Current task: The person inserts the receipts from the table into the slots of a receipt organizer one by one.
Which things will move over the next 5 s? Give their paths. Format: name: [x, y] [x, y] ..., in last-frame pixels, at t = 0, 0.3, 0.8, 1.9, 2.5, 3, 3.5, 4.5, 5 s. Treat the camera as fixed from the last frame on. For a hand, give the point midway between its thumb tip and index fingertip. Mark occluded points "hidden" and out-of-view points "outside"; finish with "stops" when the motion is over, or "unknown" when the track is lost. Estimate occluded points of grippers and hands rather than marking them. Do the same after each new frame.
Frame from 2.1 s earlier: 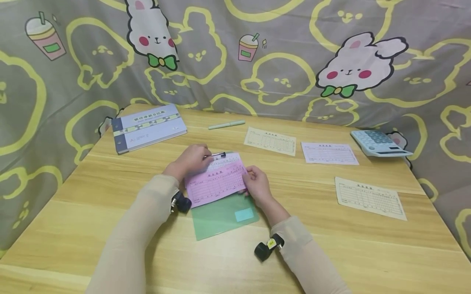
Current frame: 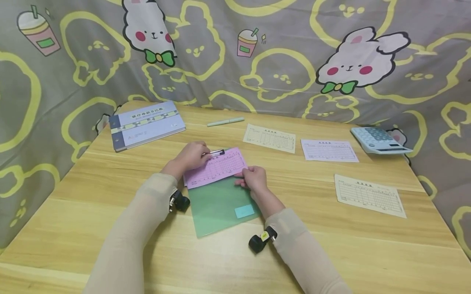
pink receipt: [216, 168] [216, 168] [217, 170] [231, 168] stops
right hand: [243, 172] [242, 172] [242, 171] [333, 167] [402, 178] [410, 191] unknown

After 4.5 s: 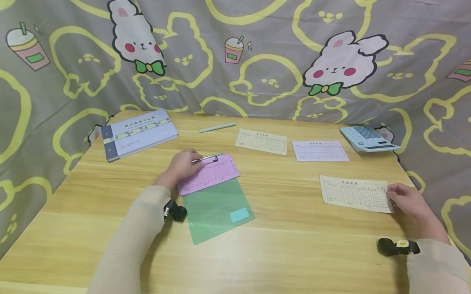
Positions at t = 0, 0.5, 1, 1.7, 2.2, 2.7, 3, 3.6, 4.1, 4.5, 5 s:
pale yellow receipt: [355, 194] [356, 192] [352, 191] [326, 176] [250, 177] [214, 181] [210, 176] [207, 175] [208, 177] [210, 177] [207, 186]
right hand: [390, 192] [389, 189] [382, 199] [358, 177] [279, 170] [246, 174] [242, 173] [236, 172] [236, 174] stops

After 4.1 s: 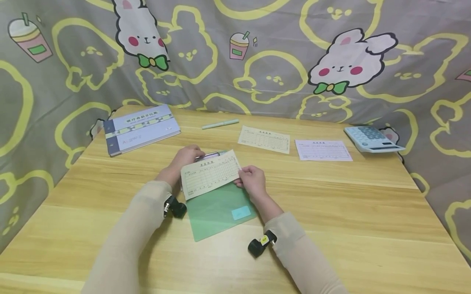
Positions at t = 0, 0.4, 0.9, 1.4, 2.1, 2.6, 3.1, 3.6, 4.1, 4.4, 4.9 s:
pale yellow receipt: [264, 140] [264, 140] [264, 140] [264, 140] [264, 140] [264, 140] [264, 140] [264, 140] [264, 139] [264, 139] [259, 153]
right hand: [239, 172] [239, 172] [239, 175] [239, 172] [240, 172] [240, 170] [240, 169] [249, 161] [287, 139] [283, 145] [281, 154]

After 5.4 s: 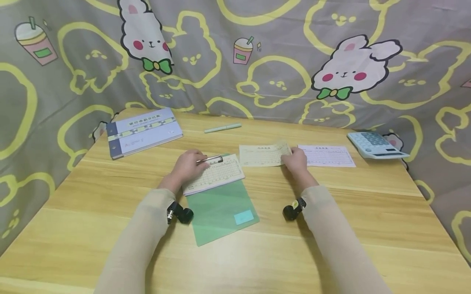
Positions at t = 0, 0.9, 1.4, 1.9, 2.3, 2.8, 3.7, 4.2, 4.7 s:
pale yellow receipt: [265, 155] [263, 151] [236, 159] [215, 169] [215, 175] [216, 177] [215, 180] [215, 173] [214, 172]
right hand: [286, 158] [291, 148] [267, 159] [243, 174] stops

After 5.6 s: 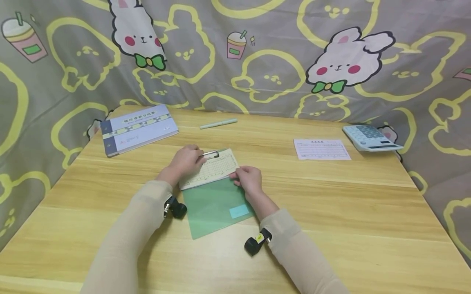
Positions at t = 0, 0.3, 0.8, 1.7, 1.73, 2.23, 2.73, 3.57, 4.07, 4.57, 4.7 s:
pale lavender receipt: [322, 149] [322, 149] [322, 149] [322, 149] [322, 149] [321, 149] [321, 149] [316, 155] [314, 159] [303, 151] [297, 146]
right hand: [236, 170] [246, 163] [306, 141] [349, 146] [350, 147] [349, 154] [347, 157] unknown

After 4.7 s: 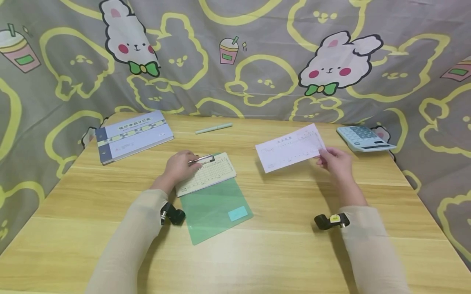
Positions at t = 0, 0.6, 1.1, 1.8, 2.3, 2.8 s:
pale lavender receipt: [291, 149] [241, 151] [204, 169] [207, 184] [208, 181] hidden
right hand: [321, 149] [271, 156] [235, 168] [233, 176] [234, 174] unknown

